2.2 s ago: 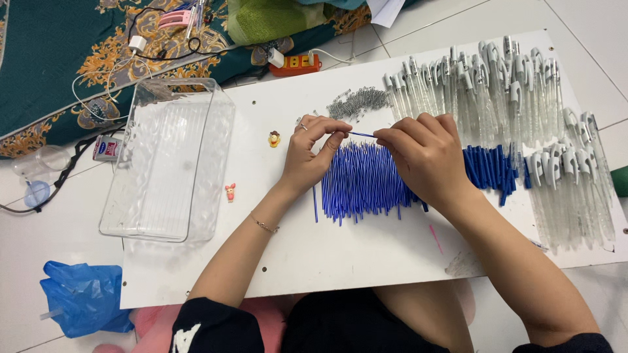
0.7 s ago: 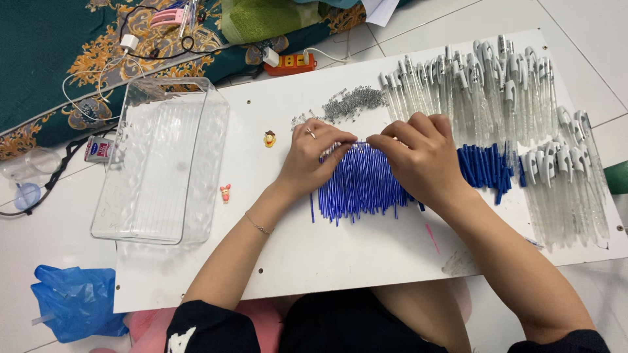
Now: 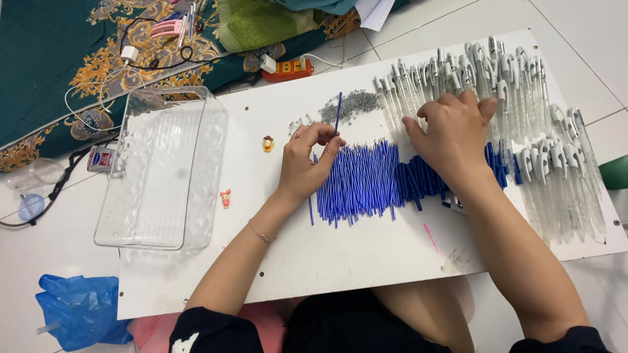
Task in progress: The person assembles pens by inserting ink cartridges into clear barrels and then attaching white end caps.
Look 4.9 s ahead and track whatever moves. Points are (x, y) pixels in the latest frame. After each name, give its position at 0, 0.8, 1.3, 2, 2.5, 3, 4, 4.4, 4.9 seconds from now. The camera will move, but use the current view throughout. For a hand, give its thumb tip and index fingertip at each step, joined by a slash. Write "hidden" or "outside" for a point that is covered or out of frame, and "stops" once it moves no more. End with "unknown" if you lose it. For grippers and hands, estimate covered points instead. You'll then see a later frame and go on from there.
thin blue ink cartridge: (337, 122) (322, 112) (318, 111) (253, 107) (257, 108) (259, 106) (330, 154) (324, 162) hidden
clear pen barrel with white clip: hidden hidden hidden (343, 124) (343, 122) (342, 124) (327, 151) (320, 156) (316, 147)
small metal spring: (343, 144) (336, 141) (336, 139) (289, 111) hidden hidden hidden hidden hidden
left hand: (340, 137)/(339, 138) (333, 131)/(336, 126) (331, 129)/(335, 122) (274, 112)/(277, 104) (274, 113)/(278, 106) (277, 112)/(281, 105) (304, 128)/(298, 97) (299, 123)/(299, 112) (336, 149)/(327, 133)
right hand: (411, 120)/(423, 116) (408, 123)/(419, 125) (411, 120)/(421, 124) (376, 123)/(374, 124) (377, 122)/(374, 121) (377, 124)/(373, 122) (385, 145)/(384, 147) (400, 182)/(407, 162) (395, 174)/(400, 169)

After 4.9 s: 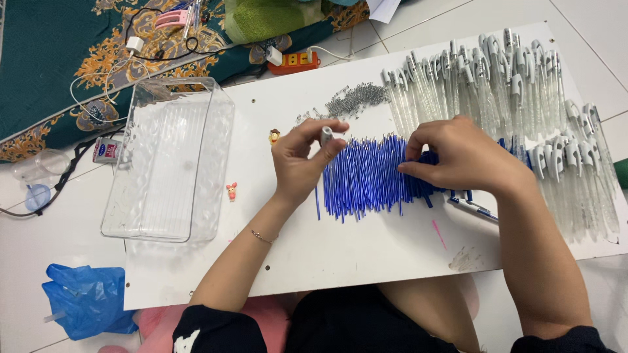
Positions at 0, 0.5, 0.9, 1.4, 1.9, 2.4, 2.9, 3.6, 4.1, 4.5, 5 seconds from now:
clear pen barrel with white clip: (326, 140) (338, 163) (338, 163) (340, 172) (340, 169) (341, 170) (271, 147) (208, 126) (198, 129) stops
dark blue pen plunger: (424, 157) (389, 155) (374, 159) (368, 167) (371, 163) (371, 166) hidden hidden hidden hidden hidden
thin blue ink cartridge: hidden hidden hidden hidden hidden hidden hidden hidden hidden (355, 171) (383, 134)
small metal spring: hidden hidden hidden hidden hidden hidden hidden hidden (311, 124) (299, 131) (333, 144)
left hand: (347, 143)/(338, 126) (351, 152)/(351, 148) (354, 154)/(356, 148) (362, 160)/(358, 142) (361, 163)/(348, 159) (362, 165)/(349, 163) (203, 114)/(216, 91) (192, 112)/(206, 109) (291, 132)/(307, 121) (289, 130)/(289, 131) (326, 142)/(328, 143)
right hand: (405, 170)/(409, 165) (397, 156)/(403, 147) (391, 153)/(391, 161) (381, 155)/(371, 171) (370, 159)/(370, 160) (369, 164)/(372, 168) (375, 154)/(370, 134) (373, 158)/(366, 156) (366, 183)/(353, 183) (365, 167)/(356, 171) (388, 132)/(378, 129)

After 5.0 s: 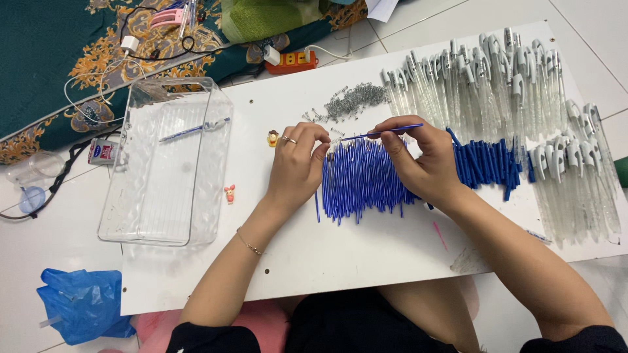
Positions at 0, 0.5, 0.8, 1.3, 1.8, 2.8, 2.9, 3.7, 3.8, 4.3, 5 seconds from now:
thin blue ink cartridge: (383, 132) (375, 139) (370, 143) (276, 96) (278, 99) (268, 114) (264, 112) (267, 92) (266, 93) (270, 71) hidden
clear pen barrel with white clip: hidden hidden hidden hidden hidden (375, 117) (352, 135) (338, 145) (338, 149) (312, 157) (313, 149)
small metal spring: (332, 143) (342, 147) (350, 146) (297, 125) (302, 127) (301, 123) hidden hidden hidden hidden hidden
left hand: (324, 141)/(326, 143) (337, 148)/(340, 150) (339, 149)/(349, 143) (290, 120)/(294, 110) (295, 122)/(297, 116) (295, 121)/(291, 117) (288, 120)/(284, 114) (308, 134)/(317, 122) (315, 142)/(327, 125) (312, 149)/(310, 113) (316, 149)/(316, 118)
right hand: (387, 131)/(378, 128) (371, 137)/(364, 137) (364, 145)/(359, 140) (412, 187)/(417, 165) (412, 128)/(423, 113) (400, 125)/(402, 122) (382, 142)/(384, 139) (362, 161)/(359, 159) (359, 164)/(356, 162) (402, 165)/(409, 160) (408, 192)/(412, 162)

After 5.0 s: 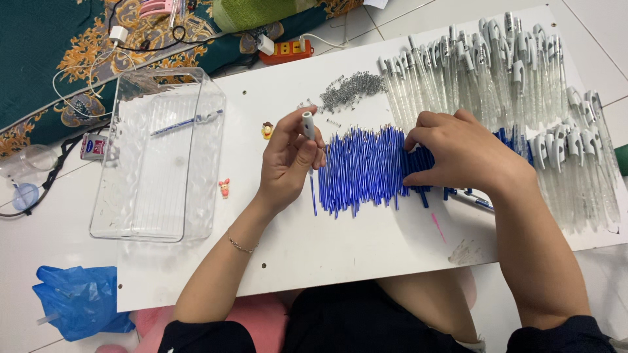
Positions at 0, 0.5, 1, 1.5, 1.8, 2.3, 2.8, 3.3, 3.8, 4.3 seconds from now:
clear pen barrel with white clip: (310, 142) (318, 144) (322, 151) (333, 158) (336, 163) (344, 165) (164, 116) (186, 140) stops
dark blue pen plunger: hidden (420, 155) (428, 136) (389, 140) (383, 145) (372, 151) (196, 105) hidden hidden hidden
thin blue ink cartridge: hidden hidden hidden hidden hidden hidden hidden hidden (356, 173) (408, 124)
small metal spring: hidden hidden hidden hidden hidden (301, 154) (301, 154) (301, 154) (304, 156) (353, 160)
left hand: (313, 142)/(312, 111) (325, 147)/(329, 126) (334, 152)/(340, 139) (343, 160)/(352, 142) (346, 165)/(357, 148) (351, 167)/(363, 146) (165, 121)/(183, 108) (176, 138)/(180, 114) (292, 155)/(294, 154) (344, 158)/(349, 156)
right hand: (406, 184)/(410, 154) (404, 169)/(413, 159) (404, 146)/(410, 147) (408, 132)/(411, 126) (395, 140)/(394, 135) (373, 150)/(374, 151) (369, 155)/(362, 143) (369, 173)/(359, 167) (364, 182)/(355, 180) (406, 127)/(409, 121)

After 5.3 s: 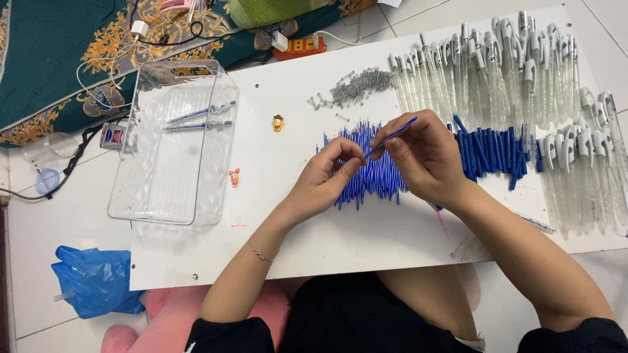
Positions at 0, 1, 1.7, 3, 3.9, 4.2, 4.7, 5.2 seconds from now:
thin blue ink cartridge: (390, 137) (339, 127) (237, 115) (296, 151) hidden hidden hidden hidden
clear pen barrel with white clip: hidden hidden (332, 150) (294, 148) (328, 162) (323, 159) (325, 162) (327, 166)
dark blue pen plunger: hidden hidden hidden (443, 159) (406, 159) (378, 155) (374, 154) (369, 160)
left hand: (357, 160)/(366, 157) (351, 151)/(357, 149) (254, 119)/(259, 115) (283, 136)/(286, 124) (337, 163)/(338, 161) (333, 163)/(335, 162) (338, 158)/(341, 163) (346, 161)/(352, 165)
right hand: (388, 139)/(387, 135) (406, 106)/(416, 106) (360, 157)/(367, 158) (408, 172)/(426, 179) (398, 168)/(391, 169) (382, 158)/(370, 153) (379, 150)/(373, 151) (369, 166)/(356, 153)

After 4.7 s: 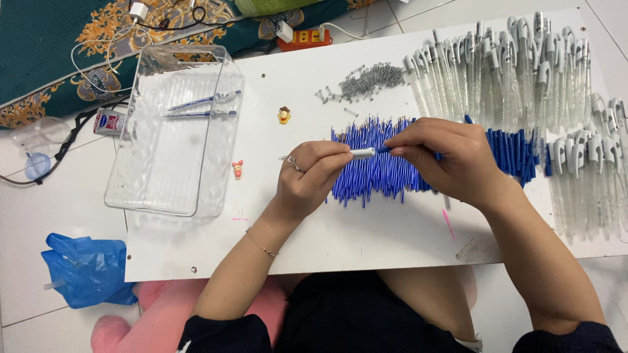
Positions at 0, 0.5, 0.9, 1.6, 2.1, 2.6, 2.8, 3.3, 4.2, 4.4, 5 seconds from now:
clear pen barrel with white clip: (336, 156) (336, 160) (335, 155) (337, 161) (332, 159) (185, 114) (202, 127) (197, 134) stops
thin blue ink cartridge: hidden hidden hidden hidden hidden hidden hidden hidden (370, 148) (373, 142) (405, 114)
left hand: (349, 152)/(352, 157) (357, 156)/(362, 160) (352, 153)/(357, 153) (352, 160)/(349, 154) (349, 158)/(350, 153) (197, 120)/(202, 109) (213, 129)/(218, 120) (282, 97)/(298, 91) (327, 102)/(327, 100) (329, 110)/(327, 104) (327, 105)/(327, 104)
right hand: (391, 145)/(385, 146) (379, 161)/(367, 148) (385, 147)/(383, 144) (376, 154)/(376, 151) (373, 173)/(371, 151) (378, 150)/(372, 145) (364, 166)/(356, 166) (351, 175)/(340, 178) (372, 145)/(365, 146) (375, 139)/(370, 139) (396, 114)/(399, 110)

